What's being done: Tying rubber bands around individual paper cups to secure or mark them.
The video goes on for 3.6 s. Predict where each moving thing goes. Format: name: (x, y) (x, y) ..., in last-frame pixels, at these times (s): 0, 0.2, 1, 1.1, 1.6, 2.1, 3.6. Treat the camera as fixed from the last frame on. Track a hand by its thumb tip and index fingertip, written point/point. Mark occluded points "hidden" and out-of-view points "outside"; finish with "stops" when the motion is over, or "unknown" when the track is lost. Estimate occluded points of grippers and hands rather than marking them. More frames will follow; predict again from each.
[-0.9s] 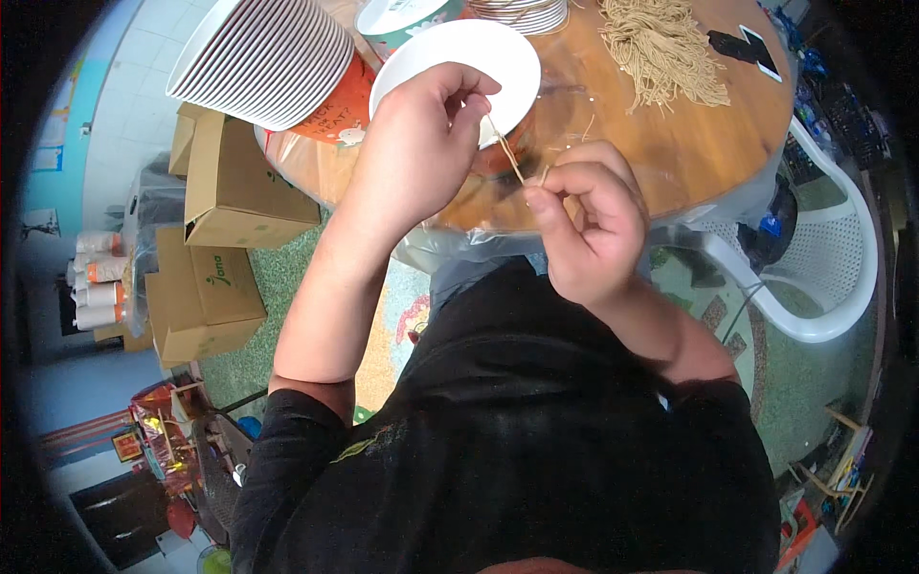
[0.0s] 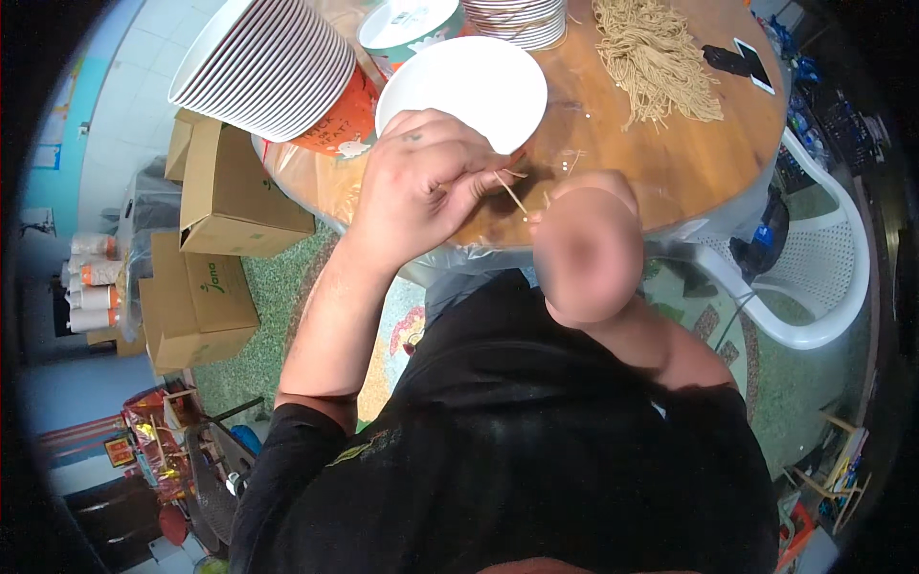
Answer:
orange paper cup with white inside: (464, 98) (459, 102) (451, 136) (453, 135) (442, 121) (443, 117) (453, 109)
tan twine string: (513, 195) (521, 181) (493, 155) (493, 148) (499, 106) (508, 122) (512, 138)
left hand: (503, 181)/(489, 168) (488, 184)/(481, 169) (376, 198)/(371, 169) (447, 216)/(438, 187) (444, 207)/(435, 158) (479, 174)/(472, 156) (482, 182)/(463, 155)
right hand: (534, 216)/(549, 212) (553, 193)/(558, 179) (595, 163)/(592, 163) (602, 150)/(591, 156) (579, 132)/(556, 121) (538, 140)/(514, 129) (514, 162)/(508, 158)

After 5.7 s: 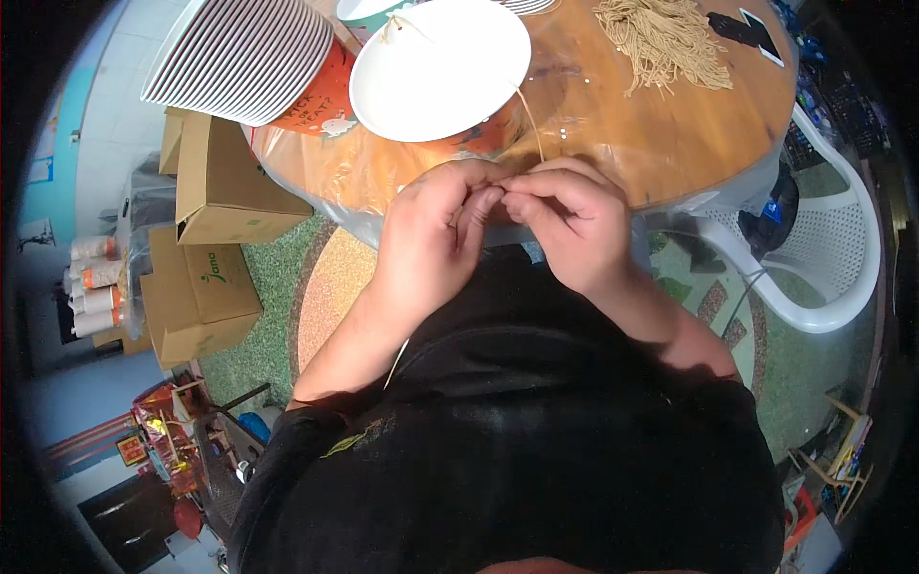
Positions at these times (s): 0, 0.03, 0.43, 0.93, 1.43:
tan twine string: (534, 126) (534, 127) (542, 121) (552, 84) (546, 81)
left hand: (495, 194)/(498, 176) (496, 195)/(499, 177) (486, 187)/(493, 172) (476, 138)/(474, 94) (497, 141)/(492, 114)
right hand: (511, 199)/(512, 184) (511, 198)/(513, 184) (522, 184)/(532, 181) (530, 131)/(533, 132) (524, 136)/(529, 137)

